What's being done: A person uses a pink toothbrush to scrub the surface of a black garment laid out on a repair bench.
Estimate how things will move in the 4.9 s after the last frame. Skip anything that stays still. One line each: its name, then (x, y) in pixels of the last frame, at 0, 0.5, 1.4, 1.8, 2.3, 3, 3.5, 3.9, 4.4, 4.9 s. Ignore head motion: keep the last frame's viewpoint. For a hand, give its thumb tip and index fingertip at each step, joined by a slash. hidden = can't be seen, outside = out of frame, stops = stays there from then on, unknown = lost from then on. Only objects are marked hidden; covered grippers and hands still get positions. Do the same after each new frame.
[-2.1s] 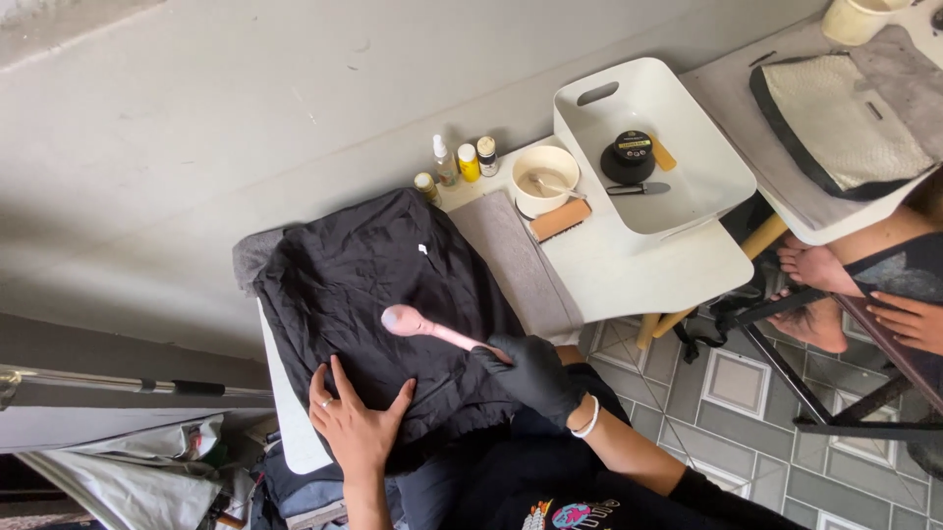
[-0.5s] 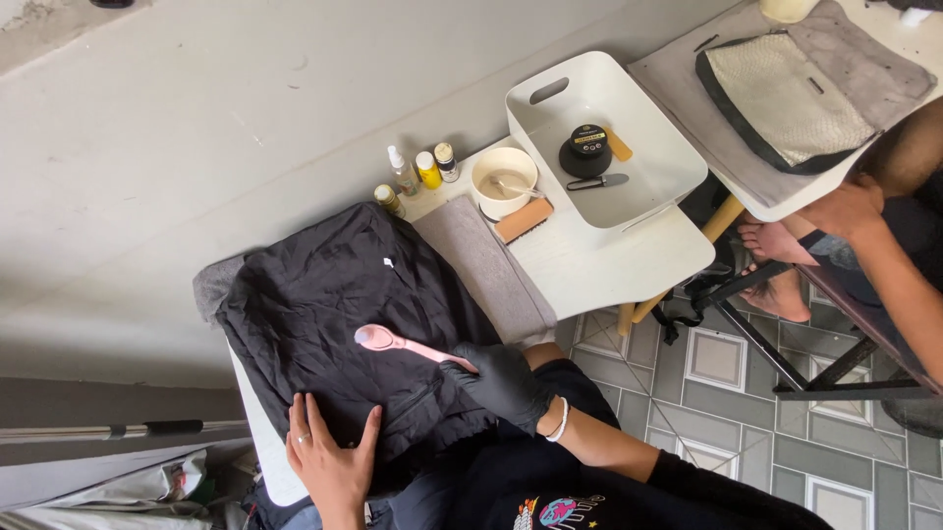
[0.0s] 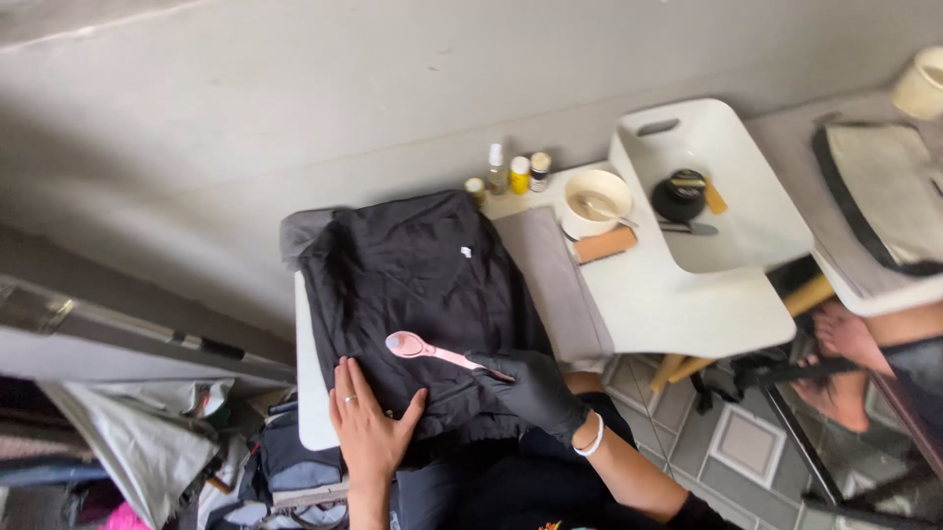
pink long-handled brush: (446, 356) (443, 339) (446, 328) (457, 334) (475, 348) (482, 340) (474, 344) (465, 356) (468, 343) (476, 350)
left hand: (423, 393)/(347, 361) (429, 390)/(351, 358) (431, 386)/(345, 356) (429, 387)/(349, 356) (419, 381)/(351, 356) (420, 382)/(355, 353) (413, 387)/(361, 356) (423, 355)/(387, 321) (439, 355)/(409, 320) (472, 371)/(407, 318)
right hand: (475, 373)/(468, 354) (474, 358)/(470, 337) (477, 355)/(470, 335) (487, 357)/(482, 338) (508, 381)/(497, 352) (512, 376)/(507, 379) (512, 382)/(494, 349) (495, 384)/(480, 361) (507, 377)/(491, 350) (511, 382)/(494, 351)

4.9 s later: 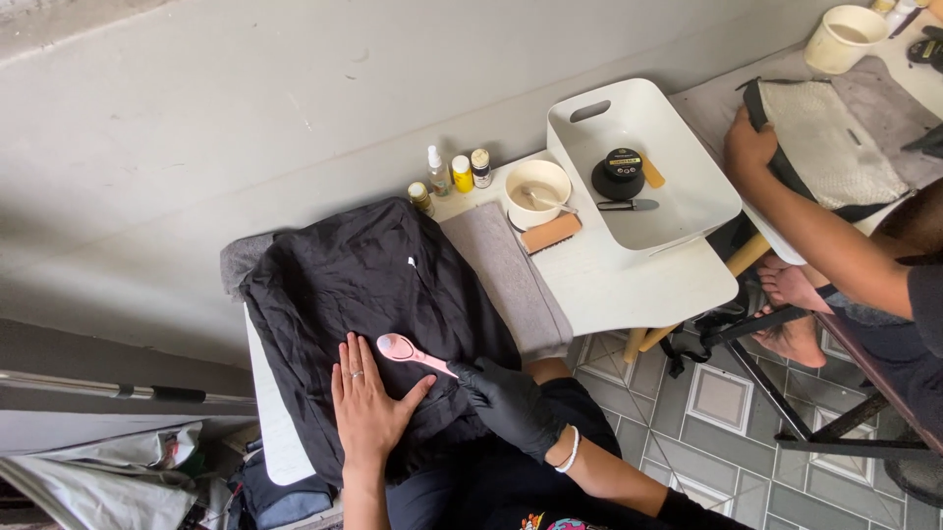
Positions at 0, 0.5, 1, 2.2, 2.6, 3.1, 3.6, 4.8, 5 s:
pink long-handled brush: (430, 361) (434, 363) (441, 363) (444, 371) (461, 357) (484, 314) (446, 318) (427, 301) (427, 281)
right hand: (470, 387)/(448, 359) (473, 388)/(451, 364) (483, 386)/(461, 365) (480, 388)/(462, 369) (495, 374)/(482, 356) (511, 343)/(506, 322) (484, 351)/(472, 325) (459, 322)/(447, 302) (461, 305)/(449, 280)

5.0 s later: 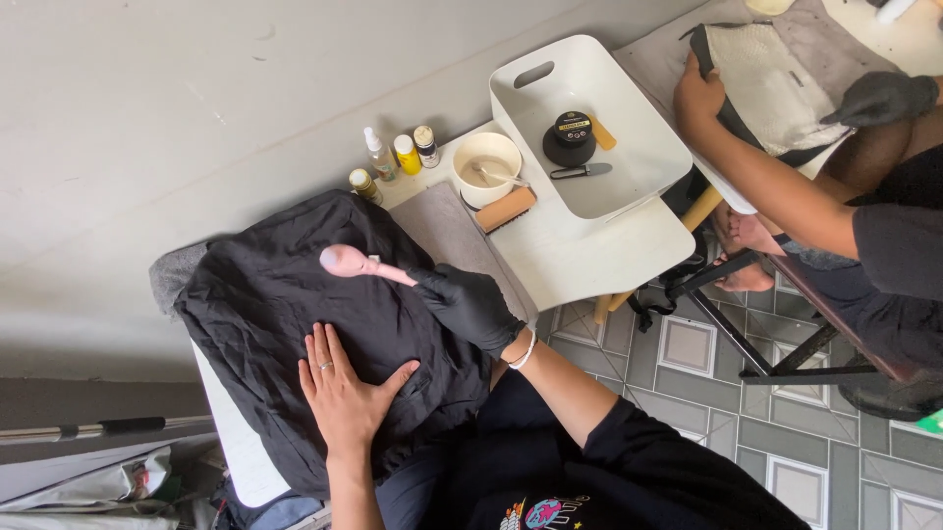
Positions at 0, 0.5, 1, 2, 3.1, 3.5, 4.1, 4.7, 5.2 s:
pink long-handled brush: (383, 271) (384, 256) (383, 266) (368, 292) (381, 267) (387, 252) (368, 259) (336, 276) (300, 263)
left hand: (417, 365)/(322, 328) (417, 365)/(323, 327) (416, 365)/(321, 328) (420, 367)/(327, 329) (292, 333)/(252, 321) (297, 339)/(259, 328) (334, 334)/(243, 333) (339, 344)/(237, 336) (342, 347)/(227, 341)
right hand: (423, 291)/(407, 267) (423, 281)/(409, 258) (418, 284)/(401, 261) (404, 300)/(393, 288) (413, 284)/(410, 272) (417, 274)/(410, 257) (398, 282)/(393, 260) (376, 291)/(364, 275) (341, 283)/(333, 264)

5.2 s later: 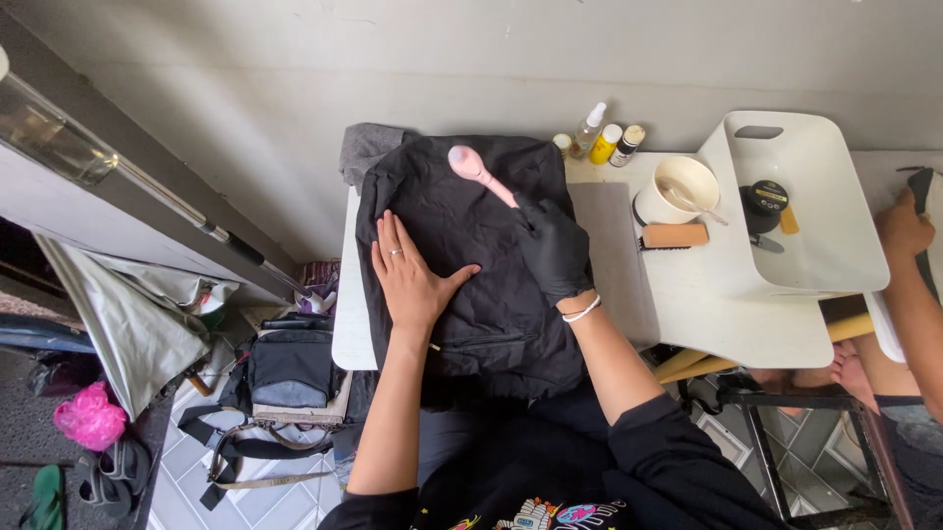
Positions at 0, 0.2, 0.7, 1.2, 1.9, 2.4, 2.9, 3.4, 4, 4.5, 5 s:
pink long-handled brush: (492, 184) (454, 222) (470, 174) (444, 182) (513, 236) (581, 212) (568, 284) (598, 287) (612, 291) (605, 298) (563, 324)
left hand: (480, 274)/(396, 216) (480, 275)/(390, 215) (478, 274)/(375, 217) (479, 272)/(377, 215) (483, 271)/(393, 208) (477, 261)/(426, 214) (520, 321)/(476, 269) (530, 323)/(484, 266) (524, 321)/(479, 261) (522, 322)/(469, 261) (521, 323)/(470, 262)
right hand: (516, 219)/(517, 199) (483, 236)/(485, 214) (496, 205)/(492, 183) (470, 202)/(472, 190) (536, 249)/(538, 231) (600, 243)/(602, 229) (590, 308)/(592, 288) (616, 318)/(619, 298) (629, 326)/(634, 306) (622, 338)/(628, 317) (583, 362)/(588, 337)

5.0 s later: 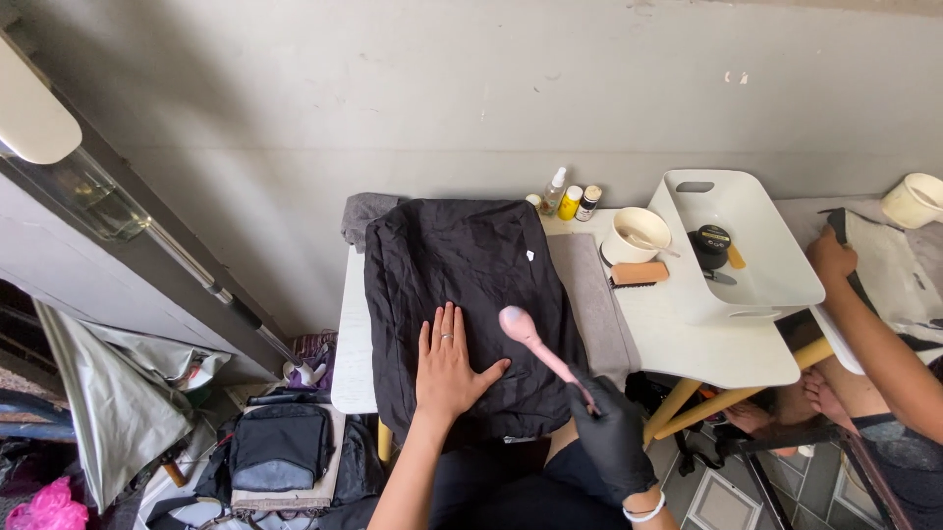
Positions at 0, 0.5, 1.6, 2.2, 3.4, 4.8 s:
pink long-handled brush: (547, 356) (573, 357) (512, 360) (500, 359) (491, 358) (491, 358)
left hand: (509, 362)/(457, 308) (509, 360)/(462, 308) (443, 364)/(404, 334) (444, 368)/(406, 333) (430, 376)/(407, 334) (430, 375)/(403, 332)
right hand: (569, 390)/(571, 366) (594, 395)/(595, 374) (535, 396)/(535, 369) (530, 398)/(526, 373) (516, 386)/(509, 359) (515, 394)/(514, 364)

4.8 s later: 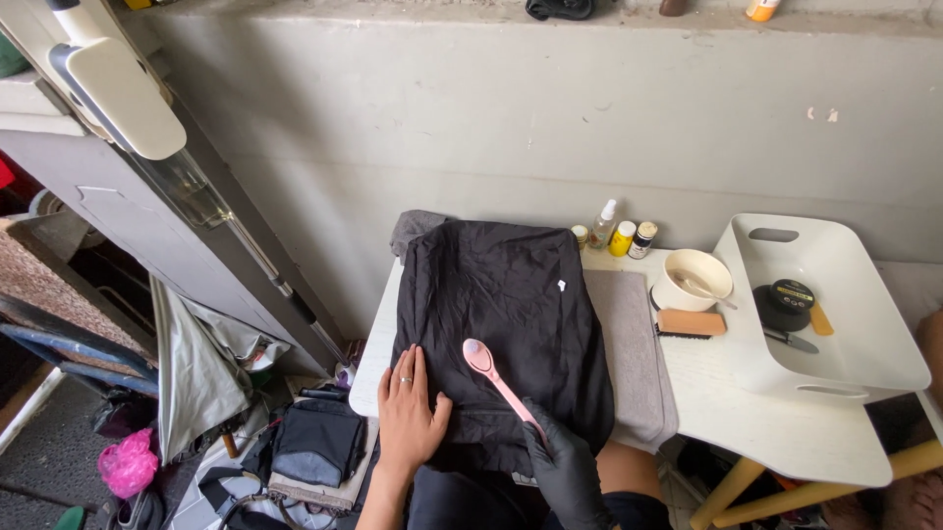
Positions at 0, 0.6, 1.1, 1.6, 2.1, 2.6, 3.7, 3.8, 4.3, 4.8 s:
pink long-handled brush: (505, 390) (516, 379) (515, 390) (515, 390) (526, 384) (492, 394) (490, 391) (471, 397) (547, 388) (624, 406)
right hand: (525, 434)/(529, 402) (536, 427)/(536, 397) (539, 429)/(538, 405) (544, 433)/(541, 407) (559, 441)/(564, 421) (518, 431)/(518, 402) (511, 433)/(511, 401) (493, 434)/(488, 403) (576, 435)/(575, 404) (648, 446)/(649, 418)

